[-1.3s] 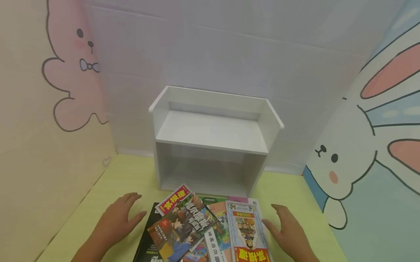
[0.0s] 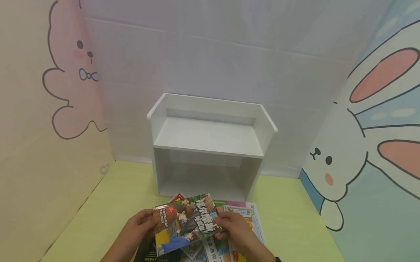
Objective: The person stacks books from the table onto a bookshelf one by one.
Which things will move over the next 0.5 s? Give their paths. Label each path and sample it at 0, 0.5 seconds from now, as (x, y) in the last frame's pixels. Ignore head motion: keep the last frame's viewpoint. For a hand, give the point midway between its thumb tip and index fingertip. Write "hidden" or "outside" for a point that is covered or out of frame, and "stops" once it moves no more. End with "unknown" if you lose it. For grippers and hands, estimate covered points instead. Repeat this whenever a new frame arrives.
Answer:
comic book with anime characters on the cover: (186, 223) (203, 190)
left hand: (159, 214) (173, 189)
right hand: (213, 219) (234, 196)

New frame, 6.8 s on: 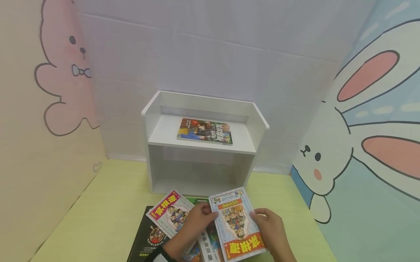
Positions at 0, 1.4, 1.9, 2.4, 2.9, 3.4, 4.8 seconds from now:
pale blue book with red and yellow title: (237, 223) (202, 185) (200, 174) (199, 173) (198, 177) stops
left hand: (216, 209) (177, 179) (177, 172) (177, 174) (177, 180) (177, 180) (195, 208)
right hand: (251, 211) (224, 187) (222, 173) (220, 174) (219, 178) (217, 181) (230, 225)

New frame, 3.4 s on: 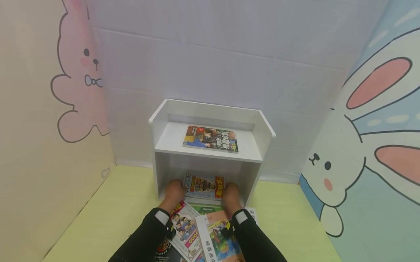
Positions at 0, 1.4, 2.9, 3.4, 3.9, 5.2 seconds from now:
peach and white book with colorful picture: (221, 237) (221, 246) (221, 241) (212, 234) (208, 214) (206, 185)
left hand: (183, 187) (200, 216) (195, 216) (194, 209) (187, 201) (184, 182)
right hand: (223, 188) (235, 235) (238, 236) (234, 224) (235, 215) (228, 186)

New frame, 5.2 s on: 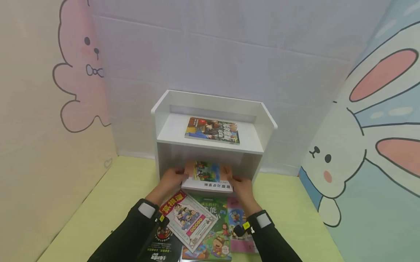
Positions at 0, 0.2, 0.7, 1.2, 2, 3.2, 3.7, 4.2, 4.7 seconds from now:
white book with magenta and yellow title: (188, 218) (188, 218) (188, 218) (188, 218) (188, 218) (190, 215) (190, 217) (190, 219) (196, 208)
left hand: (186, 173) (187, 170) (189, 169) (188, 172) (188, 172) (171, 201) (172, 203) (170, 204) (173, 199)
right hand: (229, 178) (229, 175) (227, 176) (223, 179) (223, 181) (213, 215) (209, 221) (212, 220) (222, 212)

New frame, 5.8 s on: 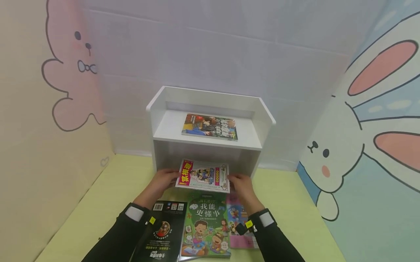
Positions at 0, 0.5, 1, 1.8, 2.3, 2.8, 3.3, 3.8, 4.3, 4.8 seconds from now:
white book with magenta and yellow title: (203, 175) (204, 166) (204, 165) (203, 170) stops
left hand: (180, 172) (181, 163) (181, 161) (182, 169) (182, 169) (182, 170) (180, 174) (187, 194) (195, 196) (191, 188)
right hand: (227, 176) (227, 167) (227, 167) (224, 171) (223, 175) (223, 174) (225, 178) (222, 206) (218, 208) (219, 209)

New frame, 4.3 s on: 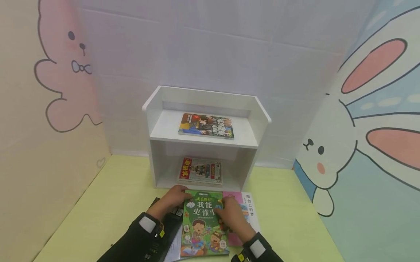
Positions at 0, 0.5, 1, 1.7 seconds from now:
green children's book: (205, 222) (205, 214) (208, 201) (208, 189)
left hand: (193, 195) (188, 187) (186, 188) (180, 186)
right hand: (216, 206) (217, 208) (231, 198) (236, 187)

